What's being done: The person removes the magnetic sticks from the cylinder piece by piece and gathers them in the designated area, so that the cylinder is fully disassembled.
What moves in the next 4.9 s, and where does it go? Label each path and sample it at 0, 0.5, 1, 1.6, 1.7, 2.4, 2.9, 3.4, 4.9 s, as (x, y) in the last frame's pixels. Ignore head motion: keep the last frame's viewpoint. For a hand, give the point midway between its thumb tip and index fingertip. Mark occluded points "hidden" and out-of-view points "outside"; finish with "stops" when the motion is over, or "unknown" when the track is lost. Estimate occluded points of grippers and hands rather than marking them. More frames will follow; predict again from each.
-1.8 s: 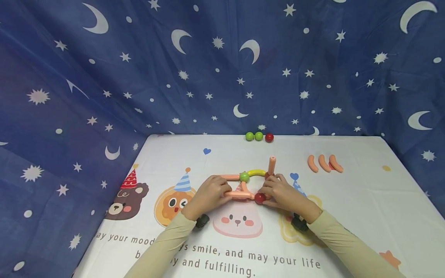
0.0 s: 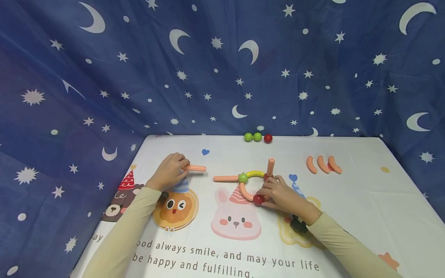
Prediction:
straight peach magnetic stick: (195, 168) (189, 166) (187, 165) stops
left hand: (189, 168) (185, 166) (182, 165) (181, 165) (183, 165) (215, 172) (224, 179) (221, 177) (268, 162)
right hand: (259, 200) (258, 200) (258, 200) (258, 200) (258, 200) (258, 200) (258, 200) (259, 200) (272, 179)

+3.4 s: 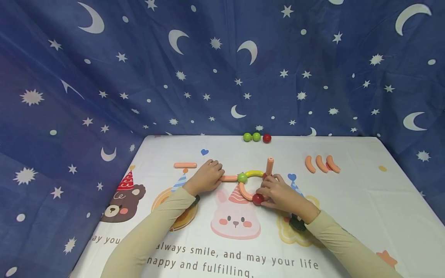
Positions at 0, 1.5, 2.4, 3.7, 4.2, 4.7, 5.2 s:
straight peach magnetic stick: (270, 166) (269, 167) (254, 173) (254, 175) (254, 177) stops
left hand: (221, 177) (268, 161) (244, 169) (247, 174) (248, 176) stops
right hand: (258, 199) (271, 179) (266, 178) stops

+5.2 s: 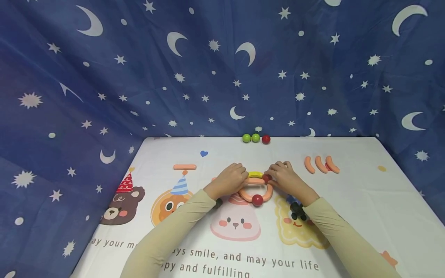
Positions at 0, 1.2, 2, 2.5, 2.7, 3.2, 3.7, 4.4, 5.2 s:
straight peach magnetic stick: (253, 181) (234, 178) (198, 171) (188, 175) (185, 175) stops
left hand: (246, 180) (226, 176) (193, 171) (184, 174) (181, 175) (179, 174) (180, 173) (185, 172) (220, 177)

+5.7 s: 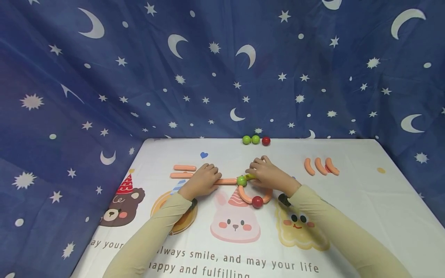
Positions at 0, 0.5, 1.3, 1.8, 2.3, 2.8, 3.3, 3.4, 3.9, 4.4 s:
right hand: (249, 178) (243, 182) stops

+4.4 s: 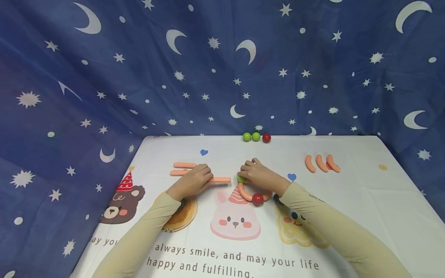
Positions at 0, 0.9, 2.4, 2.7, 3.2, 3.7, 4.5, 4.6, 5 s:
straight peach magnetic stick: (219, 180) (199, 168) (186, 157) stops
left hand: (212, 181) (193, 170) (180, 157) (177, 158) (178, 158) (186, 155) (219, 174) (224, 178) (242, 189)

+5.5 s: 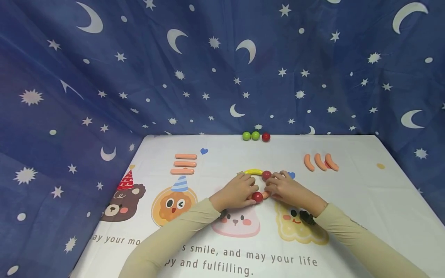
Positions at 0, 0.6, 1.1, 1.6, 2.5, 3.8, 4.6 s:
curved peach magnetic stick: (266, 193) (265, 193) (260, 192) (258, 193) (259, 195) (274, 186) (272, 185)
right hand: (268, 194) (265, 192) (260, 190) (256, 192) (258, 195) (281, 187) (272, 187)

